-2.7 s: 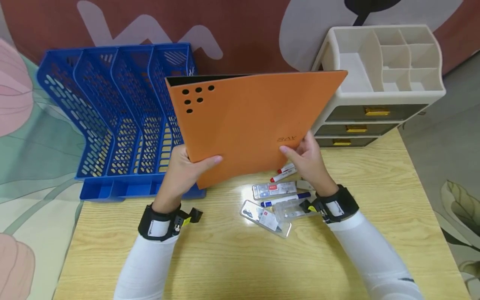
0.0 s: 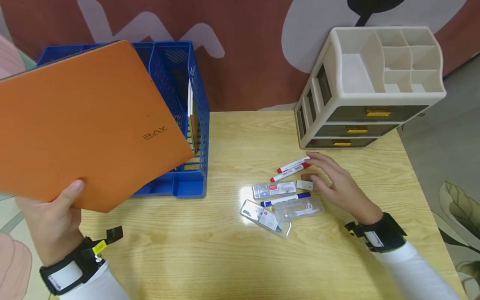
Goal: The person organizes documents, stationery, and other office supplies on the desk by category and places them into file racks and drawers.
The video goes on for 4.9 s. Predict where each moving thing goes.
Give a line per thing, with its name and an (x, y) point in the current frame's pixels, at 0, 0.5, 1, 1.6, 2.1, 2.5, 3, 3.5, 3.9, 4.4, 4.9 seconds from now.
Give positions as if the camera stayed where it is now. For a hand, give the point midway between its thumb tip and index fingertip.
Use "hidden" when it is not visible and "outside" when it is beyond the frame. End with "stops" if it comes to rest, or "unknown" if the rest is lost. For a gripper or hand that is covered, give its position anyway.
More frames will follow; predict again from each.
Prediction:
orange folder: hidden hidden hidden (86, 94) (92, 88) (101, 85) (123, 94) (132, 101) (138, 103) stops
right hand: (311, 170) (315, 171) (318, 174) (323, 177) (325, 176) (325, 176) (325, 176) (325, 178) (327, 178) (331, 178) (336, 177)

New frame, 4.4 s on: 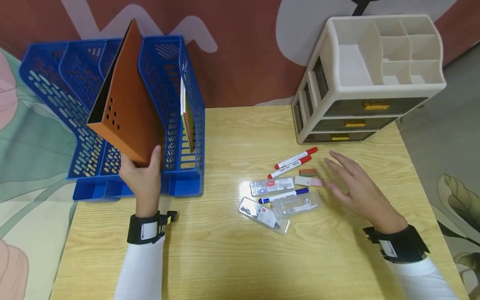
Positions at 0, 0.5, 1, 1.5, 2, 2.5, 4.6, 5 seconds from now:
translucent drawer with gold handle: (376, 106) (376, 106) (376, 106) (376, 106) (376, 106) (375, 106) hidden (386, 132)
left hand: (149, 141) (125, 157) (146, 171) (193, 169) (225, 177) (238, 182) unknown
right hand: (329, 174) (334, 172) (343, 160) (355, 142) (379, 121) (380, 112) unknown

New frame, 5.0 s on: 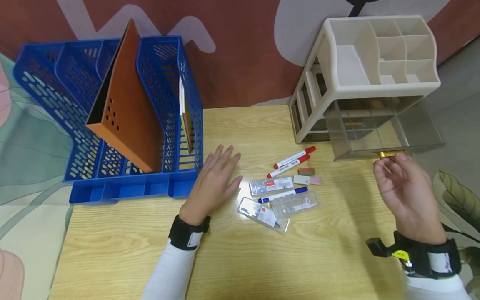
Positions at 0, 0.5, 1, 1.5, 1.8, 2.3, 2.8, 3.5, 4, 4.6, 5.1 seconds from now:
red-capped white marker: (295, 157) (295, 157) (295, 157) (295, 157) (295, 157) (295, 157) (289, 160) (281, 158) (284, 163) (311, 156) (335, 147)
right hand: (398, 156) (392, 161) (353, 167) (321, 157) (309, 156) (297, 157) (296, 161) (290, 158) (288, 165) (312, 158) (340, 146)

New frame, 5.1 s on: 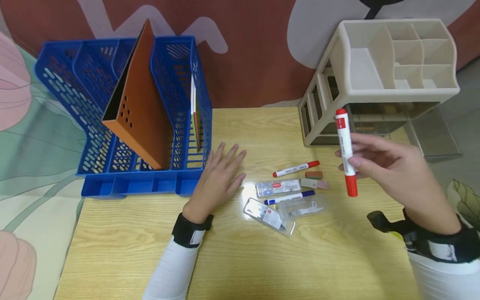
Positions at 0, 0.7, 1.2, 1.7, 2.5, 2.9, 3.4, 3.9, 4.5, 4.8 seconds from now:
red-capped white marker: (346, 152) (379, 142) (381, 132) (366, 130) (354, 132) (349, 134) stops
left hand: (247, 164) (252, 167) stops
right hand: (350, 151) (380, 133) (382, 125) (367, 123) (356, 126) (356, 122) (365, 117) (362, 126) (329, 150) (311, 164)

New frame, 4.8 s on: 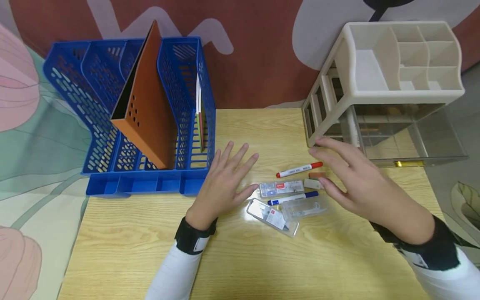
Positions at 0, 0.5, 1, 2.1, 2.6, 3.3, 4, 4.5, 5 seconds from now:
red-capped white marker: (299, 170) (299, 170) (299, 170) (295, 169) (294, 169) (292, 163) (301, 170) (316, 176) (353, 172)
right hand: (316, 165) (302, 173) (299, 170) (297, 169) (297, 168) (296, 165) (299, 172) (313, 178) (349, 170)

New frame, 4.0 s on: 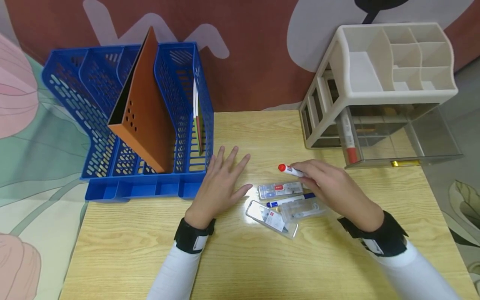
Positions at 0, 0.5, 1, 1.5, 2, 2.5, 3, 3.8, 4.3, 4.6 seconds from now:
red-capped white marker: (296, 172) (310, 177) (346, 172) (371, 160) (392, 148) (396, 143) (383, 135) (363, 133) (355, 133) (357, 133)
right hand: (297, 174) (310, 180) (345, 171) (376, 156) (393, 137) (393, 131) (382, 123) (364, 125) stops

